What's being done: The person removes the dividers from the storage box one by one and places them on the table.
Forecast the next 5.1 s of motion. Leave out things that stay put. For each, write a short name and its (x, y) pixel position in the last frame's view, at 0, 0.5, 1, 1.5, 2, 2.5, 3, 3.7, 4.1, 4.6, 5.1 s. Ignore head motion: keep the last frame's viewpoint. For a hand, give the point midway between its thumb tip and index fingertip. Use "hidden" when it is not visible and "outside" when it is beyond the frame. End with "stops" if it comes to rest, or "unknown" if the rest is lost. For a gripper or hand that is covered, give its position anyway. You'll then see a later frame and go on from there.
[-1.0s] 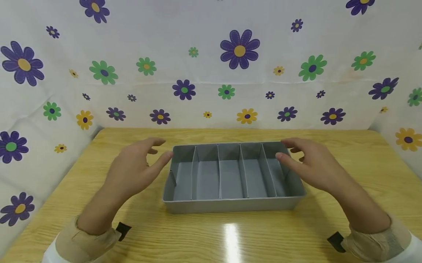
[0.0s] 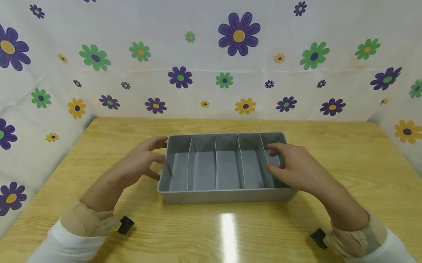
gray plastic divider: (266, 161) (266, 160) (266, 160) (266, 159) (266, 159) (266, 159) (266, 158) (268, 157) (269, 155) (271, 152) (272, 151)
right hand: (257, 156) (256, 158) (256, 159) (255, 157) (256, 156) (256, 155) (255, 154) (259, 152) (261, 150) (265, 147) (267, 144)

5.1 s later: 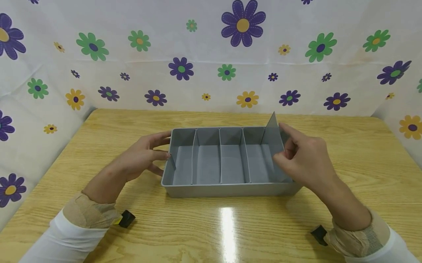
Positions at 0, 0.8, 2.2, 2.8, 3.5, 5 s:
gray plastic divider: (275, 147) (278, 148) (325, 130) (322, 128) (310, 134) (299, 132)
right hand: (270, 139) (274, 140) (322, 121) (319, 120) (311, 130) (273, 129)

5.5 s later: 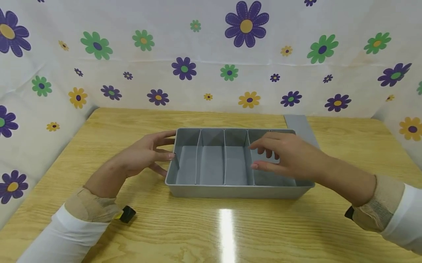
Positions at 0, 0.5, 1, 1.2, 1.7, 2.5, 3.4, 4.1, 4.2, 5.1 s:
gray plastic divider: (251, 157) (251, 157) (251, 157) (251, 157) (252, 157) (254, 149) (269, 132) (296, 112) (296, 108) (327, 109)
right hand: (242, 158) (230, 162) (233, 164) (233, 162) (237, 157) (243, 152) (255, 133) (286, 116) (289, 112) (325, 108)

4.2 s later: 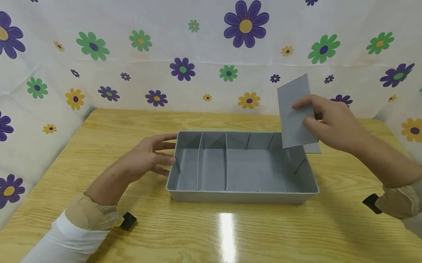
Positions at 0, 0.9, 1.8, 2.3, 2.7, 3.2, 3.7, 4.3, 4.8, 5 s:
gray plastic divider: (297, 112) (329, 111) (331, 131) (329, 134) (327, 133) (322, 130) stops
right hand: (290, 114) (326, 109) (330, 129) (324, 133) (321, 134) (280, 115) (221, 148) (215, 171) (218, 175) (219, 176)

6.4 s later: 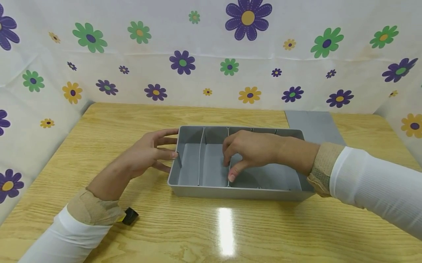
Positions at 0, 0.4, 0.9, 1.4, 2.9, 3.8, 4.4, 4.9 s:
right hand: (221, 172) (221, 170) (223, 153) (224, 159) (224, 167) (226, 165) (228, 160) (229, 158)

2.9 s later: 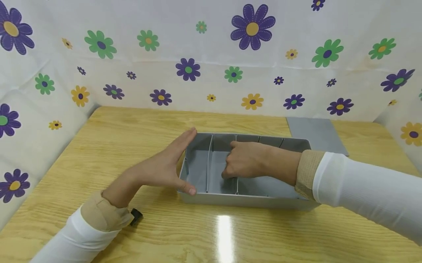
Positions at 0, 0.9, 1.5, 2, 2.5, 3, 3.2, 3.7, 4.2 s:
gray plastic divider: (237, 164) (238, 163) (239, 163) (239, 160) (244, 151) (281, 116) (308, 99) (379, 103) (366, 129)
left hand: (190, 158) (184, 142) (184, 153) (184, 152) stops
right hand: (227, 170) (230, 169) (232, 164) (233, 161) (238, 149) (273, 110) (298, 100) (356, 103) (350, 120)

